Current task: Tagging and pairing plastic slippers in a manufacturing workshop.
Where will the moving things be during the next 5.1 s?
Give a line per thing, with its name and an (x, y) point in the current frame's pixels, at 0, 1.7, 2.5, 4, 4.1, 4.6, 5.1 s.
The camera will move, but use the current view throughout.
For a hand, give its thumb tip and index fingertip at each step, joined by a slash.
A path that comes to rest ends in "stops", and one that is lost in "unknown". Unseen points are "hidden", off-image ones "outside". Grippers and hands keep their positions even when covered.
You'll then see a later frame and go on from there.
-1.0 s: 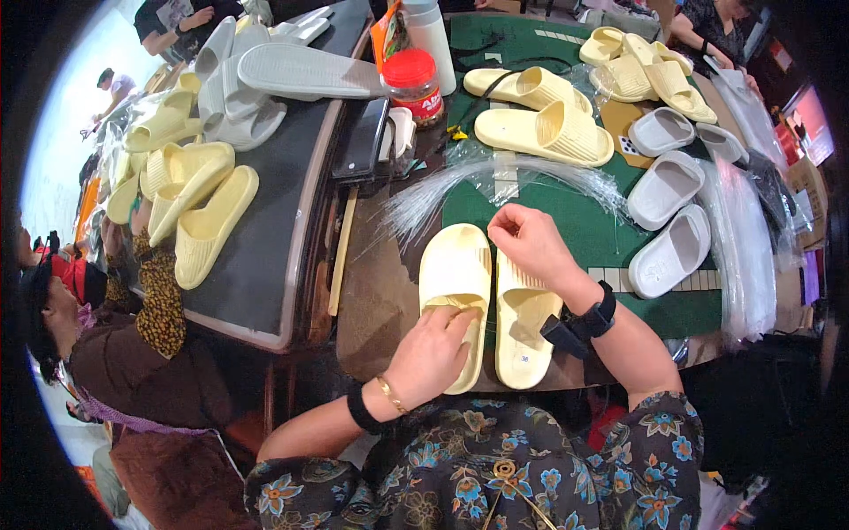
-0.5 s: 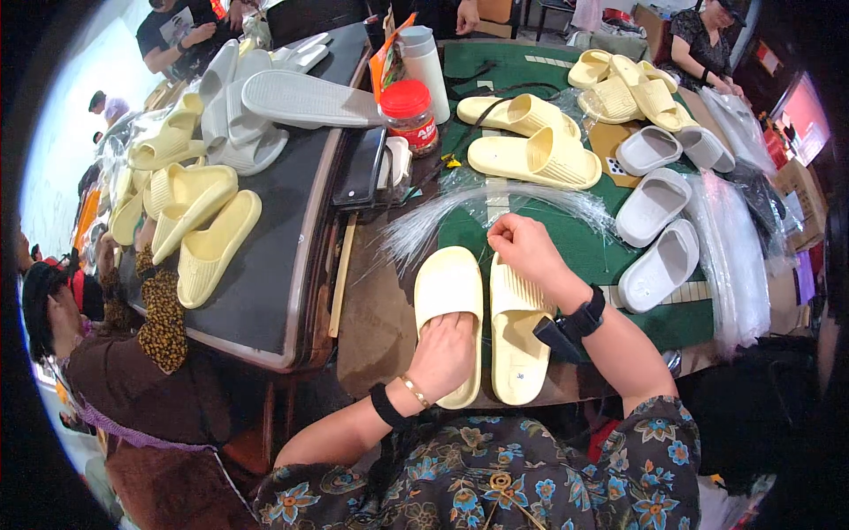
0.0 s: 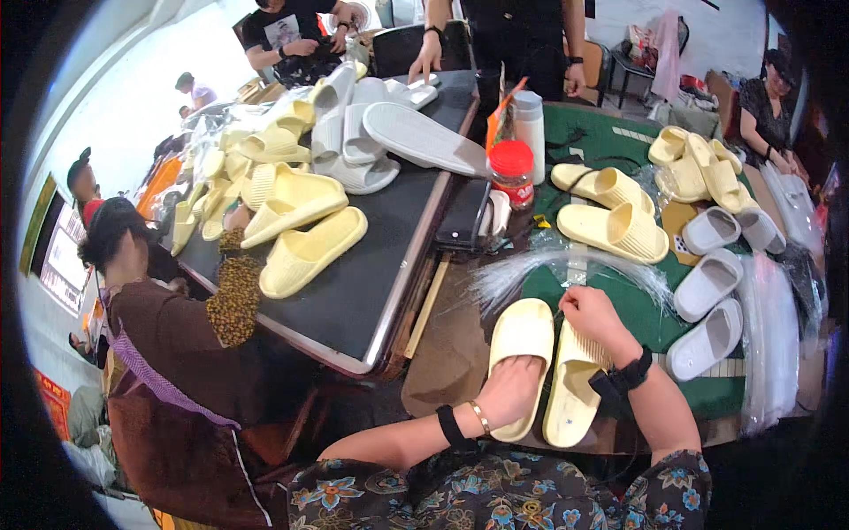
left hand: (531, 379)/(536, 368) (560, 309)/(556, 306) (558, 310)/(555, 310) (559, 309)/(558, 308) (561, 306)/(560, 305) (563, 306)/(560, 305) (330, 240)/(311, 214)
right hand: (566, 304)/(565, 305) (570, 305)/(570, 303) (566, 308)/(568, 309) (568, 309)/(568, 311) (570, 306)/(570, 308) (571, 306)/(570, 308) (570, 347)/(552, 312)

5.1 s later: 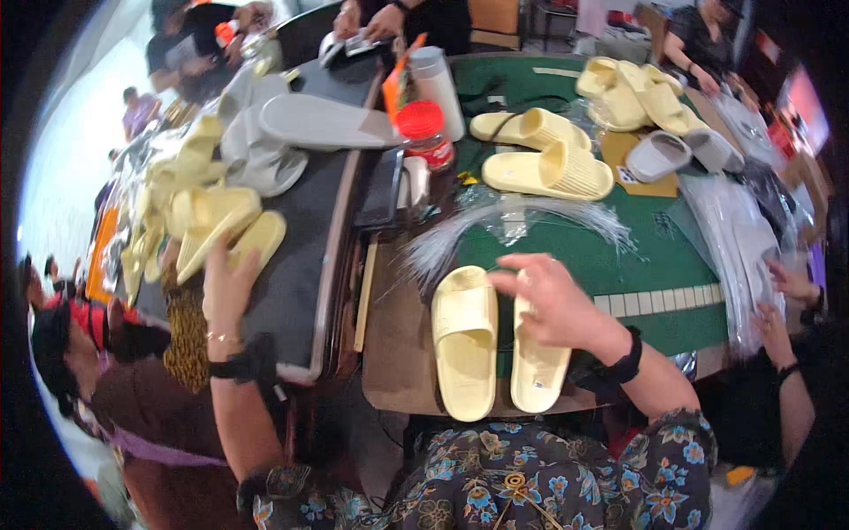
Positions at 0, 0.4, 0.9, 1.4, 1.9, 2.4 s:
pale yellow slipper: (464, 341) (464, 341) (496, 318) (702, 206) (794, 228) (794, 228)
pale yellow slipper: (540, 344) (540, 344) (557, 331) (698, 266) (796, 266) (796, 266)
pale yellow slipper: (253, 248) (253, 248) (240, 271) (250, 286) (371, 365) (454, 364)
pale yellow slipper: (215, 228) (215, 228) (217, 223) (231, 234) (359, 272) (517, 342)
left hand: (254, 254)/(232, 232) (219, 270)/(189, 242) (207, 274)/(194, 235) (219, 264)/(217, 247) (290, 289)/(303, 261) (479, 347)/(507, 324)
right hand: (524, 310)/(494, 278) (497, 328)/(457, 320) (527, 320)/(528, 309) (699, 244)/(697, 204) outside/(651, 517) outside

